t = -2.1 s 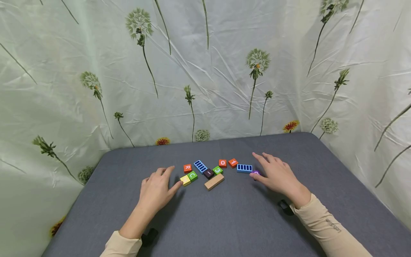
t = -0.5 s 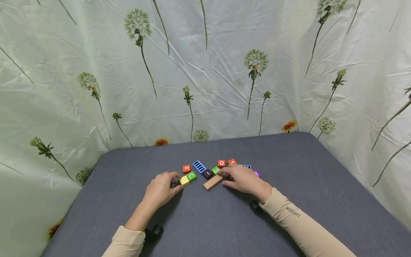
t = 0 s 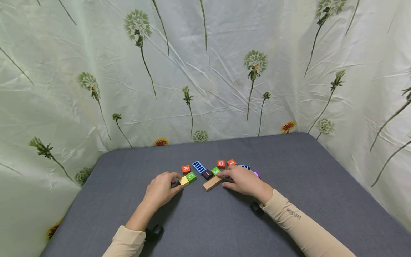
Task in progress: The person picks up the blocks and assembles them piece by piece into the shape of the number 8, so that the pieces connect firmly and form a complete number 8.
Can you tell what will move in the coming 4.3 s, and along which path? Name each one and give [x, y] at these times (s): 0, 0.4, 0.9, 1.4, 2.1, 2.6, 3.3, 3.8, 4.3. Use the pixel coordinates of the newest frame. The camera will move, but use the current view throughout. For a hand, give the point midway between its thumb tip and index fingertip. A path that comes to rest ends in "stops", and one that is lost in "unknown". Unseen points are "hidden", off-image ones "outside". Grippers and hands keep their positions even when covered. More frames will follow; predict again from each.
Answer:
long plain wooden block: [213, 183] [213, 183] [213, 184] [214, 185] [214, 185] [214, 185] [215, 188] [216, 191] [216, 192]
yellow square block: [184, 181] [184, 181] [183, 181] [183, 182] [183, 181] [183, 182] [183, 186] [190, 187] [196, 188]
left hand: [179, 185] [179, 185] [179, 185] [179, 185] [180, 185] [181, 186] [178, 190] [185, 192] [192, 192]
right hand: [219, 183] [220, 183] [221, 184] [222, 185] [221, 186] [221, 187] [223, 189] [223, 192] [224, 193]

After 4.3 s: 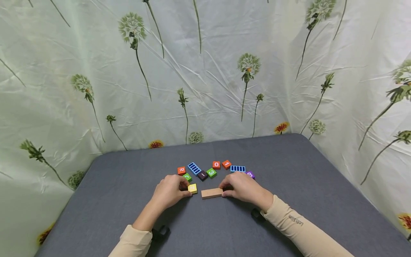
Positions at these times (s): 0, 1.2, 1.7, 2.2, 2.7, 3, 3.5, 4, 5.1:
right hand: [219, 193] [220, 195] [220, 195] [220, 195] [220, 195] [219, 193] [218, 184] [215, 177] [212, 177]

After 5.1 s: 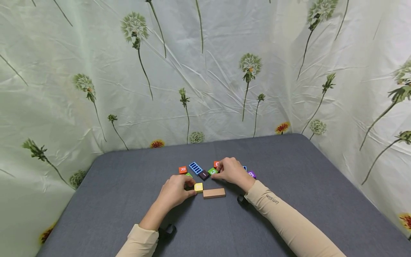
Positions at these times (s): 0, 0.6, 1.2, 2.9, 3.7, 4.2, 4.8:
green block with number 3: [213, 172] [217, 173] [225, 179] [227, 185] stops
right hand: [213, 176] [219, 177] [226, 182] [228, 187] stops

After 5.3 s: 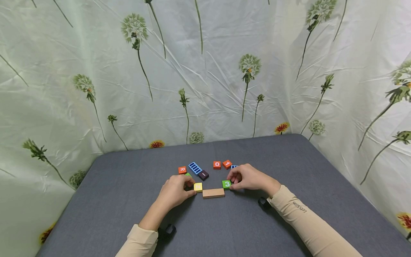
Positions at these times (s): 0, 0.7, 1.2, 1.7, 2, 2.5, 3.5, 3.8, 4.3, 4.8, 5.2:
red block with letter R: [182, 170] [182, 170] [182, 170] [182, 170] [183, 171] [182, 171] [179, 173] [177, 175] [180, 179] [189, 189] [195, 199]
left hand: [194, 191] [189, 186] [175, 170] [176, 169] [177, 171] [178, 172] [174, 177] [172, 178] [174, 183] [183, 194] [189, 203]

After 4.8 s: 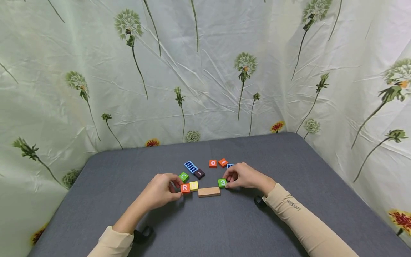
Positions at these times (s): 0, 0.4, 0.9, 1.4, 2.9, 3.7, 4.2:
red block with letter R: [185, 188] [191, 198] [194, 199] stops
left hand: [178, 193] [185, 202] [188, 204] stops

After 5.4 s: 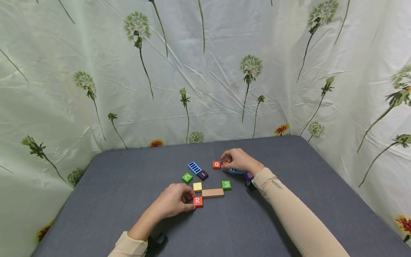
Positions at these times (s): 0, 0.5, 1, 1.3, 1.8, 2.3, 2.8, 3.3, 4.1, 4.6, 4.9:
red block with letter O: [216, 165] [216, 165] [216, 165] [216, 165] [216, 165] [218, 164] [217, 170] [219, 179] [222, 189] [224, 195] [226, 198]
right hand: [219, 165] [218, 166] [218, 166] [217, 166] [216, 167] [218, 166] [218, 173] [221, 182] [225, 193] [227, 199] [228, 202]

